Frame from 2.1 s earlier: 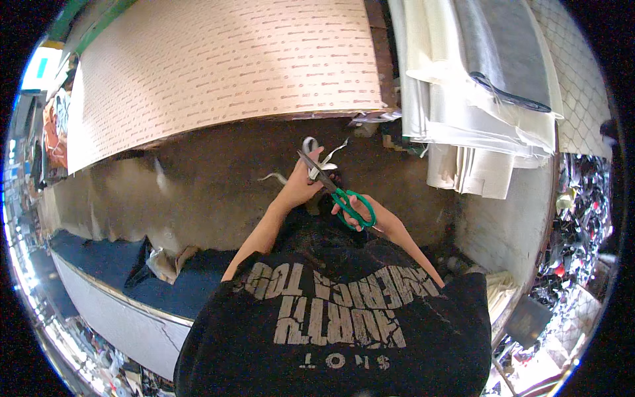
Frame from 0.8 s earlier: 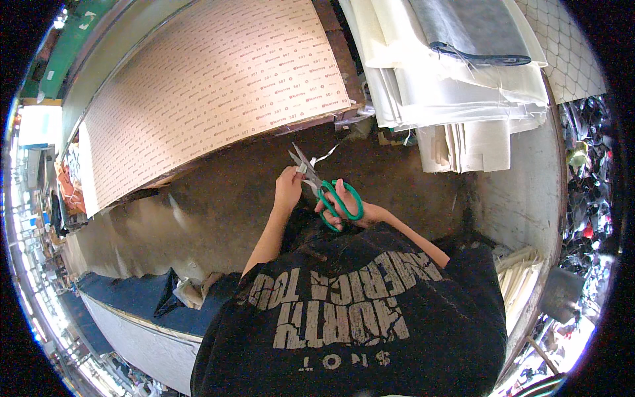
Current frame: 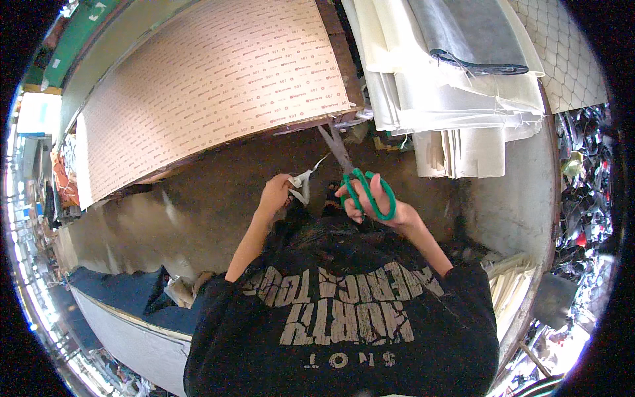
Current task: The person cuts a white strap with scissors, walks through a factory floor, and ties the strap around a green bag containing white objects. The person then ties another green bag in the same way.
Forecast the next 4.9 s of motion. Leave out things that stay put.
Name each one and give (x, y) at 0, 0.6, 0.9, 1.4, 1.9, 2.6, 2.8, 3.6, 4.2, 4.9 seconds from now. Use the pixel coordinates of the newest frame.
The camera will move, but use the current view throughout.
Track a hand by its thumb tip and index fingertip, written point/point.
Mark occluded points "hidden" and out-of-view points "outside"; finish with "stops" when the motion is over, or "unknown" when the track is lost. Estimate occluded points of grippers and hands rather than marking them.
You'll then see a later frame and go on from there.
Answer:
green-handled scissors: (352, 175) (340, 197) (331, 188) (344, 154) (370, 192) (339, 169) (339, 168) (398, 137) (380, 92) (377, 79)
white strap: (301, 185) (308, 180) (309, 175) (314, 196) (187, 243) (211, 292) (205, 309) (267, 279) (267, 264) (222, 258)
left hand: (287, 182)/(292, 179) (299, 177)/(300, 183) (311, 183)/(311, 185) (299, 205)/(304, 202) (138, 274)/(139, 264) (102, 370)/(99, 366) (111, 368)/(111, 367) (253, 294)/(258, 296) (258, 272)/(263, 273) (215, 269)/(220, 271)
right hand: (371, 176)/(339, 198) (352, 192)/(343, 222) (347, 185)/(335, 214) (364, 152)/(340, 180) (366, 171)/(363, 200) (337, 156)/(338, 178) (334, 157)/(334, 175) (397, 133)/(406, 155) (381, 80)/(380, 85) (383, 81)/(389, 74)

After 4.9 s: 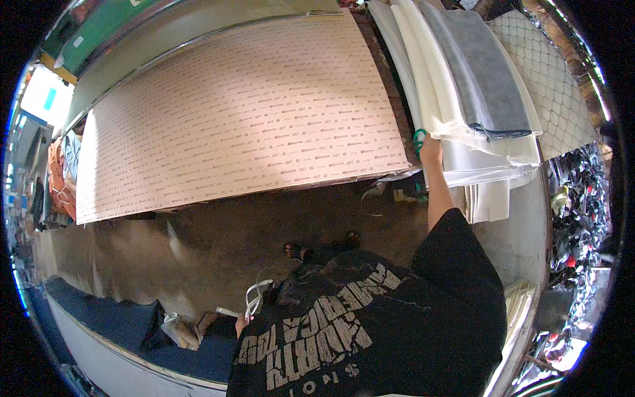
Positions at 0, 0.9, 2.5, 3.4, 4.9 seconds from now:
white strap: (252, 300) (185, 300) (81, 277) (68, 277) (34, 245)
left hand: (244, 310)/(250, 312) (179, 299)/(187, 300) (110, 301)/(113, 304) (61, 270)/(63, 271) (35, 247)/(36, 247)
right hand: (425, 143)/(428, 137) (192, 247)/(200, 243) (56, 237)/(58, 239) (70, 228)/(72, 228) (33, 245)/(33, 247)

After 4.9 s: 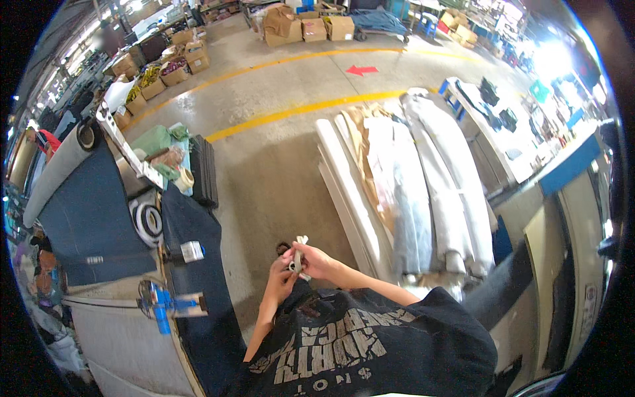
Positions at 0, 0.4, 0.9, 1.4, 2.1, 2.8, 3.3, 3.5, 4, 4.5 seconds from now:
white strap: (298, 257) (293, 158) (295, 117) (307, 78) (364, 47) (390, 31) (416, 42) (425, 45) (449, 48) (471, 54)
left hand: (296, 271)/(297, 272) (276, 166)/(278, 172) (254, 109)/(251, 119) (250, 69)/(246, 74) (320, 30)/(315, 33) (356, 15)/(351, 16) (399, 29)/(399, 30) (402, 32)/(402, 33) (444, 38)/(443, 39) (452, 46)/(451, 47)
right hand: (295, 243)/(287, 257) (317, 139)/(309, 145) (355, 116)/(352, 115) (376, 91)/(375, 91) (427, 78)/(428, 78) (441, 60)/(443, 62) (424, 52)/(424, 53) (440, 56)/(438, 58) (456, 61)/(454, 61) (488, 63)/(486, 63)

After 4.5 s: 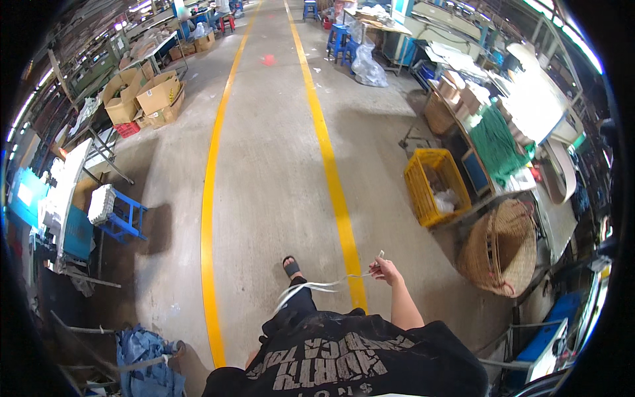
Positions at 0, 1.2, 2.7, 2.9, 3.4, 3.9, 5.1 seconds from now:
white strap: (308, 286) (260, 102) (276, 40) (247, 42) (255, 28) (262, 24) (257, 12)
left hand: (264, 340)/(266, 342) (231, 95)/(236, 96) (236, 48)/(237, 50) (236, 39)/(237, 41) (239, 34)/(241, 35) (234, 28)/(234, 29) (240, 14)/(241, 14)
right hand: (376, 257)/(372, 267) (313, 86)/(312, 91) (286, 44)/(285, 46) (287, 41)/(286, 41) (274, 23)/(274, 24) (270, 26)/(270, 26) (266, 13)/(265, 14)

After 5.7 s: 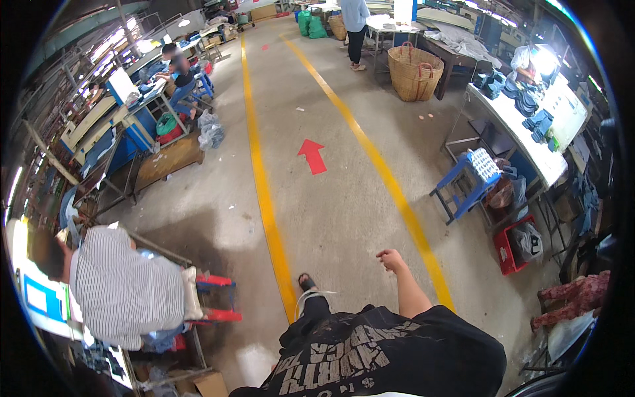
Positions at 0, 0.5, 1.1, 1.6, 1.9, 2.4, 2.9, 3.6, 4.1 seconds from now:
white strap: (310, 295) (343, 199) (324, 125) (335, 95) (340, 72) (317, 36) (323, 48) (304, 36) (308, 32)
left hand: (278, 347)/(282, 346) (252, 204)/(255, 204) (289, 138)/(291, 140) (290, 89)/(292, 91) (304, 66)/(303, 67) (316, 38)/(316, 39) (299, 50)/(298, 52) (292, 40)/(292, 42) (291, 32)/(290, 33)
right hand: (383, 259)/(378, 258) (378, 226)/(376, 227) (366, 109)/(365, 111) (364, 111)/(366, 115) (372, 91)/(371, 93) (312, 31)/(313, 31) (346, 48)/(346, 48) (321, 32)/(320, 33) (329, 34)/(327, 34)

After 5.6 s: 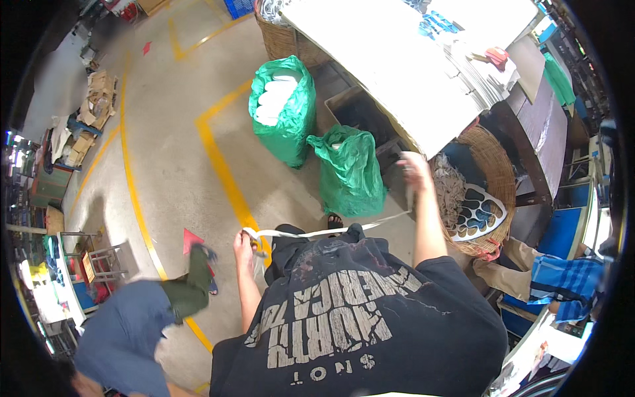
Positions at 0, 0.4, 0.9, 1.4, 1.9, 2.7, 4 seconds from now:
white strap: (313, 233) (254, 168) (255, 132) (229, 110) (209, 113) (263, 102) (281, 188)
left hand: (244, 231)/(250, 231) (231, 157)/(236, 156) (189, 142)/(191, 143) (167, 130)/(168, 127) (194, 103)/(196, 103) (263, 95)/(266, 97) (283, 204)/(281, 203)
right hand: (410, 156)/(407, 155) (271, 179)/(274, 181) (318, 126)/(324, 131) (389, 134)/(387, 132) (391, 116)/(385, 111) (300, 113)/(299, 116) (277, 209)/(281, 213)

